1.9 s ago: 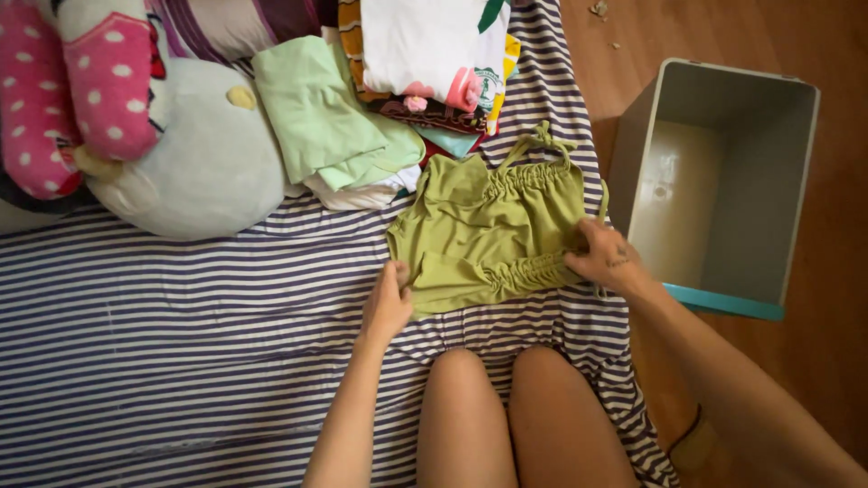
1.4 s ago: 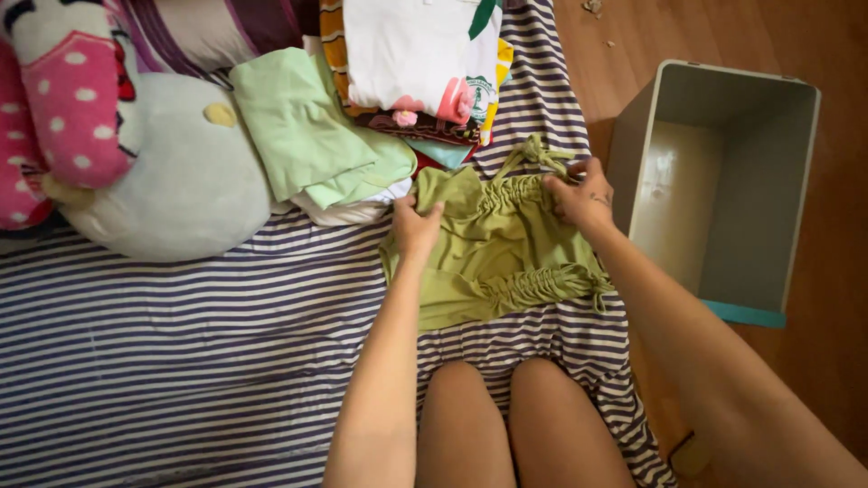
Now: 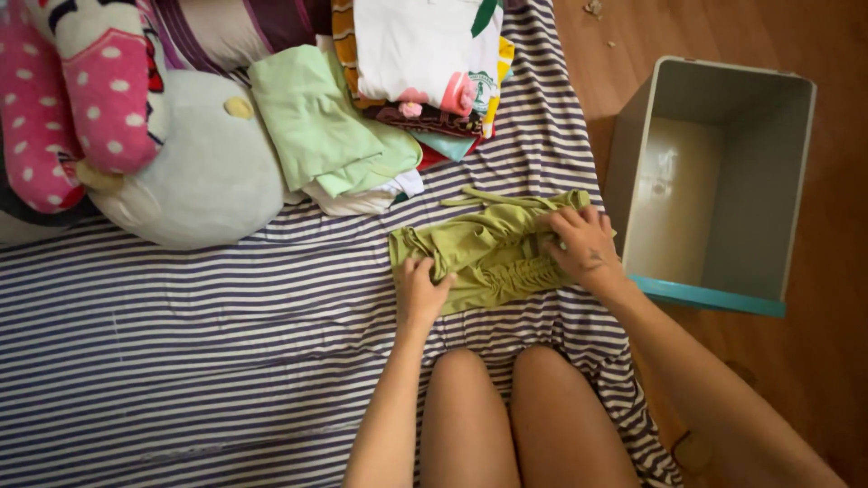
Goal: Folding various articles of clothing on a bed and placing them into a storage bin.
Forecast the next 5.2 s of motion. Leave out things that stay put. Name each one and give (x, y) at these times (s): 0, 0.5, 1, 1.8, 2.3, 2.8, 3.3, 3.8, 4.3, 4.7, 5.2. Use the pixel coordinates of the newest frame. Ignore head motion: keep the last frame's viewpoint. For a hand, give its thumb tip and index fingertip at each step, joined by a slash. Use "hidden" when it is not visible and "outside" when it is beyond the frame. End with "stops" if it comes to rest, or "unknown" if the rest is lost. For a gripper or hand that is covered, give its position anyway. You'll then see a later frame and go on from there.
olive green drawstring top: (491, 252) (495, 258) (495, 257) (491, 246) (492, 250) (480, 252) (450, 268) (445, 269) (444, 270) (494, 222) (551, 189)
left hand: (454, 277)/(432, 266) (432, 271)/(426, 277) (389, 252)/(391, 238) (468, 271)/(465, 256) (442, 240)/(432, 230) (468, 239)/(474, 232) (411, 267)/(389, 255) (414, 301)/(390, 285) (471, 253)/(472, 203) (476, 209)/(483, 186) (513, 247)/(521, 232)
right hand: (547, 246)/(544, 220) (567, 252)/(564, 236) (579, 210)/(601, 200) (507, 255)/(501, 233) (562, 220)/(601, 207) (509, 233)/(529, 209) (511, 244)/(507, 232) (491, 270)/(504, 263) (492, 294)/(502, 291) (548, 206)/(550, 211) (598, 241)/(594, 239)

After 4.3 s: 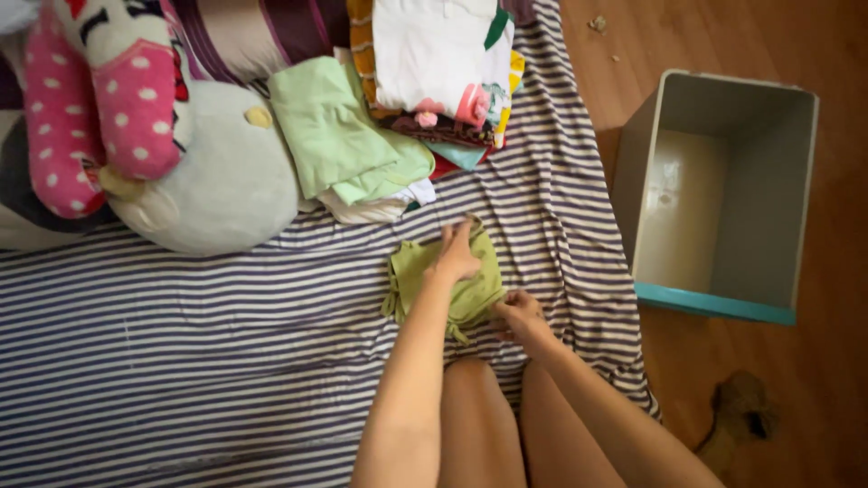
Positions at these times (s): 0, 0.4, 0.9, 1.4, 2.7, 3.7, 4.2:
olive green drawstring top: (448, 281) (512, 228) (579, 191) (572, 197) (608, 181) stops
white shirt with pink print: (438, 57) (438, 57) (438, 57) (438, 57) (459, 91) (516, 211) (512, 214)
left hand: (474, 264)/(475, 215) (480, 220)/(485, 198) (515, 258)/(523, 243) (514, 206)/(493, 193) (454, 151)/(458, 161) (473, 237)/(466, 242) (465, 224)/(470, 243)
right hand: (495, 305)/(505, 302) (550, 217)/(552, 222) (600, 253)/(595, 250) (553, 245)/(576, 177) (563, 203)/(588, 190) (558, 213)/(560, 219) (543, 216)/(534, 181)

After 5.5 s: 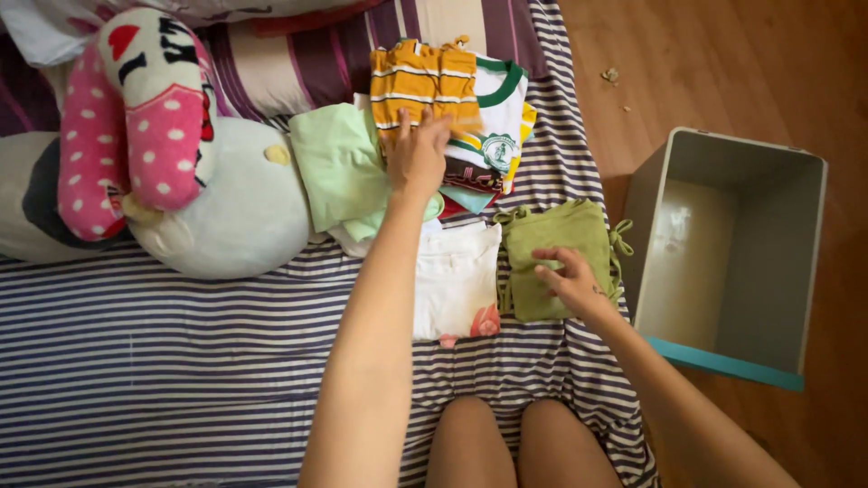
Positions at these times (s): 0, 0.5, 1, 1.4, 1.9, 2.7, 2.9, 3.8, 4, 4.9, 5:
orange striped top: (425, 92) (560, 260) (575, 296) (572, 268) (501, 292) (520, 319) (525, 328) (533, 330) (539, 328) (538, 338) (544, 337)
left hand: (446, 135)/(449, 116) (566, 300)/(569, 287) (493, 263)/(493, 243) (492, 256)/(492, 243) (482, 298)/(458, 289) (536, 381)/(529, 345) (552, 409)/(564, 381) (468, 287)/(445, 252) (474, 290)/(468, 272) (474, 298)/(465, 284) (467, 293)/(449, 269)
right hand: (538, 269)/(535, 256) (590, 214)/(542, 212) (599, 262)/(566, 244) (578, 253)/(547, 249) (539, 289)/(552, 277) (585, 339)/(587, 327) (607, 354)/(605, 338) (576, 341)/(591, 330) (546, 329)/(544, 310) (546, 296)/(553, 271) (557, 300)/(572, 280)

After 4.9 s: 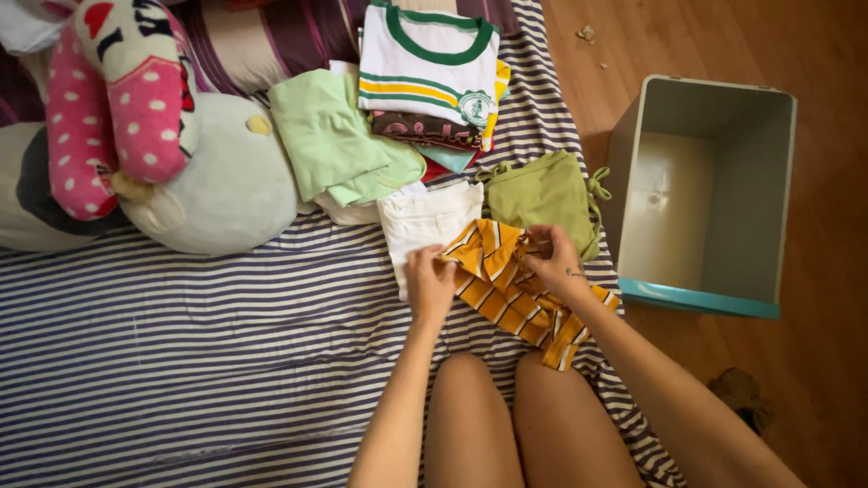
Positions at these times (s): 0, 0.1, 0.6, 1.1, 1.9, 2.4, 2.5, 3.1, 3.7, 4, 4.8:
orange striped top: (510, 285) (514, 284) (515, 279) (521, 250) (534, 244) (532, 246) (531, 247) (508, 161) (504, 241) (504, 193) (493, 238)
left hand: (454, 263)/(445, 250) (447, 259)/(428, 236) (430, 265)/(427, 246) (426, 252)/(416, 226) (440, 193)/(427, 179) (458, 264)/(427, 263) (454, 264)/(431, 269) (382, 188)/(365, 185) (435, 309)/(433, 297) (401, 196)/(404, 185) (426, 309)/(418, 305)
right hand: (525, 256)/(531, 232) (536, 260)/(549, 238) (596, 269)/(602, 262) (584, 237)/(618, 211) (625, 225)/(646, 200) (598, 260)/(599, 265) (600, 267)/(604, 267) (645, 155)/(639, 129) (585, 273)/(611, 256) (621, 178)/(614, 144) (609, 276)/(606, 260)

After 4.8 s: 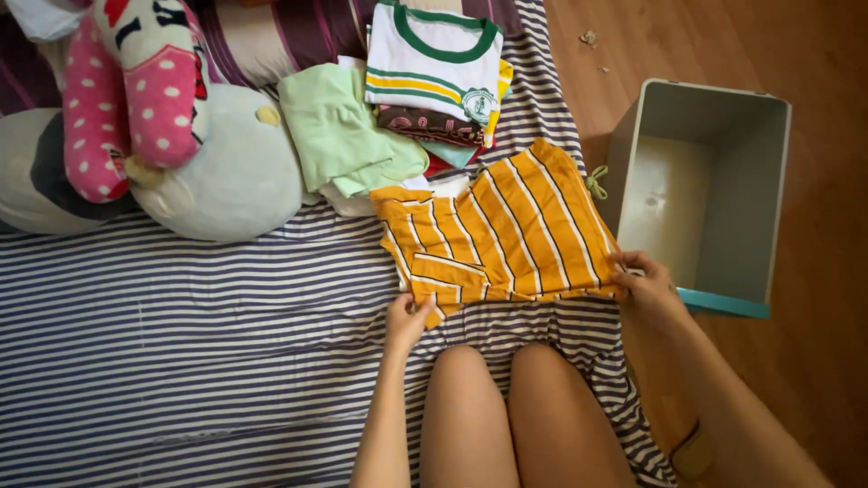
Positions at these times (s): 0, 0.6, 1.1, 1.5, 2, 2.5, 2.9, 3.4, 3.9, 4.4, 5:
orange striped top: (499, 235) (488, 235) (487, 237) (486, 234) (486, 234) (502, 249) (508, 258) (505, 261) (444, 281) (439, 284) (498, 271)
left hand: (431, 303)/(423, 299) (419, 294)/(417, 290) (405, 287)/(408, 275) (409, 296)/(400, 283) (387, 215)/(372, 204) (403, 292)/(405, 291) (421, 322)/(431, 317) (437, 294)/(436, 283) (415, 277)/(439, 273) (417, 291)/(400, 286) (484, 240)/(495, 221)
right hand: (613, 275)/(611, 260) (597, 257)/(587, 237) (599, 230)/(603, 230) (592, 237)/(614, 224) (538, 171)/(551, 146) (576, 178)/(583, 159) (611, 213)/(606, 214) (577, 220)/(607, 223) (465, 253)/(473, 228) (495, 278)/(514, 261) (528, 253)/(517, 240)

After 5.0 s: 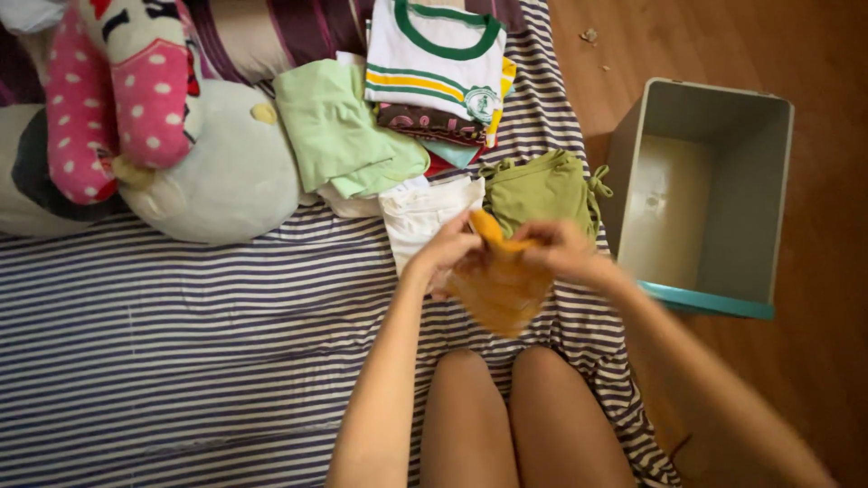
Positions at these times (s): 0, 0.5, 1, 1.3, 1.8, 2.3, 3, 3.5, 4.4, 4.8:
orange striped top: (499, 278) (554, 198) (552, 211) stops
white T-shirt with green collar: (434, 61) (434, 61) (434, 61) (434, 61) (436, 64) (439, 62) (478, 210) (448, 239) (426, 275) (426, 275)
left hand: (481, 243)/(492, 224) (506, 241)/(513, 229) (489, 258)/(495, 247) (463, 187)/(455, 166) (404, 90)/(407, 104) (421, 79)/(421, 75) (405, 234)/(407, 233) (417, 246)/(395, 250) (442, 193)/(421, 177) (445, 113)/(436, 121)
right hand: (526, 257)/(514, 243) (569, 246)/(567, 237) (539, 258)/(546, 216) (533, 250)/(539, 206) (533, 254)/(537, 210) (531, 256)/(536, 211) (498, 207)/(499, 182) (485, 246)/(495, 221) (533, 215)/(531, 201) (541, 221)/(542, 207)

